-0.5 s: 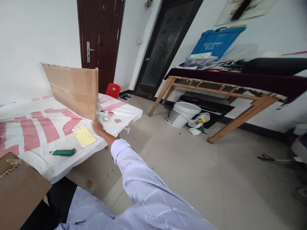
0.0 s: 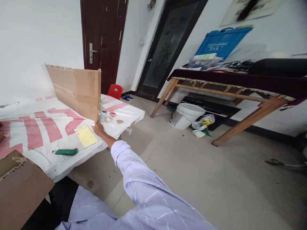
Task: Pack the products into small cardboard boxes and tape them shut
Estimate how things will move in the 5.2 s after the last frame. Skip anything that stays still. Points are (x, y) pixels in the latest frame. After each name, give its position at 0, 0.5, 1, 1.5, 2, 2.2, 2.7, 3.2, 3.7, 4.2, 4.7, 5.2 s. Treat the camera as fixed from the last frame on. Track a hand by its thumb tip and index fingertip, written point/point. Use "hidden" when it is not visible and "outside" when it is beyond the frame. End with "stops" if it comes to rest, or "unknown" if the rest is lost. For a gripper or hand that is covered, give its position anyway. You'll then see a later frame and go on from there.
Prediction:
right hand: (93, 126)/(95, 125) (90, 128)/(94, 131) (83, 129)/(81, 130) (24, 215)/(27, 218) (37, 193)/(34, 192) (41, 201)/(36, 197) (35, 195)/(41, 195) (6, 160)/(12, 165) (22, 168)/(32, 164) (17, 189)/(21, 190) (26, 186)/(28, 178) (28, 179)/(30, 176)

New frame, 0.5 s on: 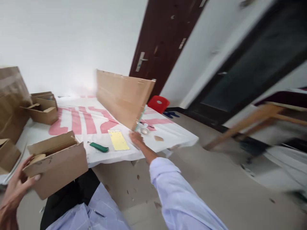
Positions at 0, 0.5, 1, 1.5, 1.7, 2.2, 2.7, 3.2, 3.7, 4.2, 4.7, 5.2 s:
small cardboard box: (57, 165) (44, 176) (33, 180) (30, 184) (29, 185) (28, 184) (37, 170) (23, 149) stops
red snack packet: hidden (49, 174) (49, 174) (49, 174) (45, 182) (45, 183) (13, 154) (33, 155) (19, 180) (24, 171) (33, 176) (34, 167)
left hand: (38, 168)/(33, 155) (44, 184)/(39, 158) (45, 193)/(39, 160) (48, 193)/(43, 160) (48, 194)/(44, 160) (51, 194)/(47, 159) (44, 179)/(34, 152) (36, 158)/(18, 146) (55, 163)/(58, 153) (53, 159)/(53, 153) (43, 164)/(44, 157) (60, 160)/(64, 154)
right hand: (126, 129)/(127, 134) (120, 127)/(118, 128) (73, 173)/(73, 177) (76, 164)/(74, 162) (77, 171)/(74, 166) (75, 164)/(78, 167) (74, 129)/(74, 135) (80, 139)/(83, 140) (73, 153)/(71, 155) (77, 154)/(75, 149) (79, 149)/(77, 148) (77, 145)/(76, 140)

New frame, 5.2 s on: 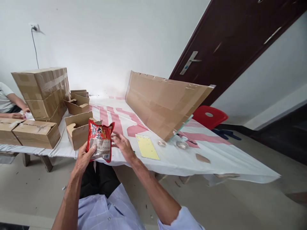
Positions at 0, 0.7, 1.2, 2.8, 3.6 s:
small cardboard box: (79, 130) (79, 130) (79, 130) (90, 145) (86, 138)
red snack packet: (100, 141) (104, 148) (108, 134) (95, 122) (83, 116)
left hand: (97, 146)/(98, 142) (102, 151)/(101, 150) (102, 143)/(102, 136) (75, 163)/(73, 145) (75, 154)/(71, 141)
right hand: (112, 137)/(109, 132) (109, 150)/(107, 150) (115, 142)/(112, 137) (100, 124)/(100, 123) (92, 117)/(91, 117)

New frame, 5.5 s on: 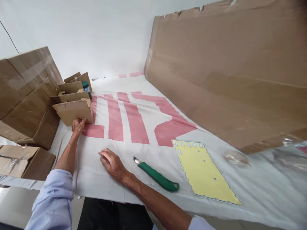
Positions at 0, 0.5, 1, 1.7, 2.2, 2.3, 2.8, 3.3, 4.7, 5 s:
small cardboard box: (74, 111) (73, 101) (74, 107) stops
small taped cardboard box: (26, 163) (26, 163) (26, 163) (29, 164) (58, 159) (66, 160) (97, 172) (104, 181) (111, 211) (112, 212)
left hand: (85, 118)/(85, 123) (85, 110)/(83, 112) (93, 136)/(89, 127) (30, 171)/(30, 162) (23, 169)/(28, 162) (32, 173)/(38, 165) (67, 215)/(63, 177) outside/(63, 188) outside/(68, 221) outside/(75, 226)
right hand: (102, 159)/(97, 156) (103, 158)/(98, 156) (102, 160)/(99, 161) (101, 165)/(98, 165) (99, 179)/(95, 171) (96, 183)/(93, 171) (127, 185)/(120, 172) (134, 185)/(125, 174) outside outside

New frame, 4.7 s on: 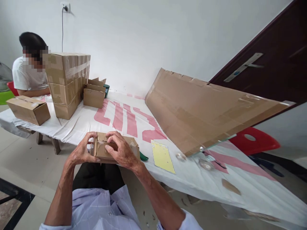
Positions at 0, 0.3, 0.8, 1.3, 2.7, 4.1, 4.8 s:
left hand: (99, 160)/(98, 138) (99, 161)/(101, 141) (102, 162)/(104, 137) (111, 164)/(106, 134) (114, 161)/(109, 131) (113, 160)/(108, 135) (108, 157)/(101, 131)
right hand: (108, 146)/(109, 146) (108, 146)/(109, 146) (109, 144)/(107, 142) (120, 141)/(118, 141) (108, 143)/(105, 144) (106, 142)/(105, 145) (118, 125)/(120, 130)

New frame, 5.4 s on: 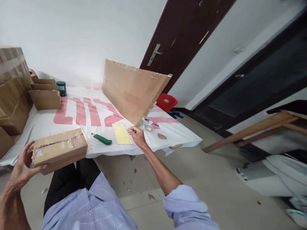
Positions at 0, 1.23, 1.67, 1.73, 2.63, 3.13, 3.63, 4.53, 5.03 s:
green utility knife: (102, 139) (102, 139) (102, 139) (102, 139) (102, 139) (102, 139) (102, 139) (99, 140) (97, 128)
small taped cardboard box: (60, 150) (60, 149) (59, 150) (59, 150) (63, 152) (58, 155) (52, 162) (68, 149) (68, 148)
left hand: (50, 162)/(36, 141) (51, 166)/(38, 143) (48, 168)/(36, 142) (48, 168)/(36, 142) (48, 168)/(35, 150) (39, 174)/(28, 154) (26, 180)/(21, 161) (54, 162)/(48, 147) (56, 165)/(49, 142)
right hand: (128, 129)/(129, 132) (119, 128)/(119, 129) (118, 128)/(118, 131) (118, 128)/(117, 131) (107, 131)/(104, 131) (84, 146)/(79, 144) (78, 148)/(73, 144) (98, 141)/(97, 139) (99, 130)/(96, 131)

